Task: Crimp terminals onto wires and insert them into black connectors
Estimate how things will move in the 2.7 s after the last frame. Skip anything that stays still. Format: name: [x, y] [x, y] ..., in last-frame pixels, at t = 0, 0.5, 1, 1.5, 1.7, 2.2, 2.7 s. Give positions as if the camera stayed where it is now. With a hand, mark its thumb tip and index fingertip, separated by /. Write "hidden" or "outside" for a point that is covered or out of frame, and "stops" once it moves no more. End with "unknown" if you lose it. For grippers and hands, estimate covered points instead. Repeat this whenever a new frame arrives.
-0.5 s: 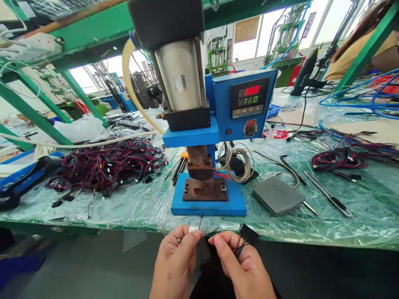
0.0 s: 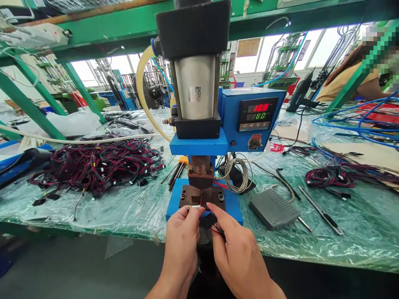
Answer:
red and black wire harness with black connector: [213, 224] [202, 216] [201, 216] [214, 244] [217, 257] [221, 259] [222, 262]
right hand: [219, 228]/[207, 206] [213, 218]/[201, 194] [212, 218]/[201, 193] [233, 225]/[225, 202] [262, 223]/[259, 206] [274, 217]/[274, 204] [274, 216]/[274, 208]

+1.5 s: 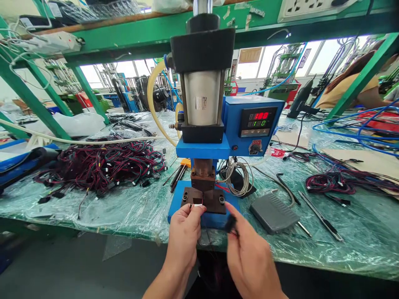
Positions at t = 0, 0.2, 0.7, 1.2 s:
red and black wire harness with black connector: [215, 245] [218, 258] [222, 260] [223, 263]
right hand: [234, 227]/[226, 204] [262, 225]/[260, 209] [274, 221]/[274, 207] [274, 220]/[274, 212]

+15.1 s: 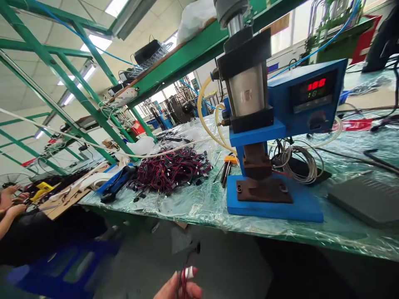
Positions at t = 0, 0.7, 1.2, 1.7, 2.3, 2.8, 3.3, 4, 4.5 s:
red and black wire harness with black connector: hidden [231, 295] outside outside [232, 296] [235, 298] outside outside outside

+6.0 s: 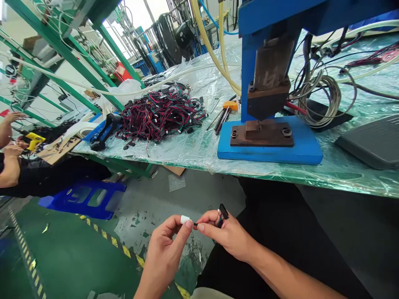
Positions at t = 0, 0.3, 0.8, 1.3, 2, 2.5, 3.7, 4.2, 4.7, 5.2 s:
left hand: [191, 221]/[192, 228] [190, 218]/[187, 233] [190, 219]/[188, 234] [188, 229]/[189, 231] [189, 227]/[189, 230] [189, 236]/[188, 236] [186, 239]/[192, 238] [185, 241]/[193, 241] [184, 243]/[189, 243] [183, 248]/[187, 254]
right hand: [198, 226]/[197, 230] [196, 226]/[193, 232] [196, 225]/[191, 232] [195, 228]/[195, 235] [196, 227]/[197, 232] [196, 235]/[199, 239] [196, 236]/[199, 240] [197, 238]/[199, 244] [195, 243]/[197, 247] [192, 250]/[197, 252]

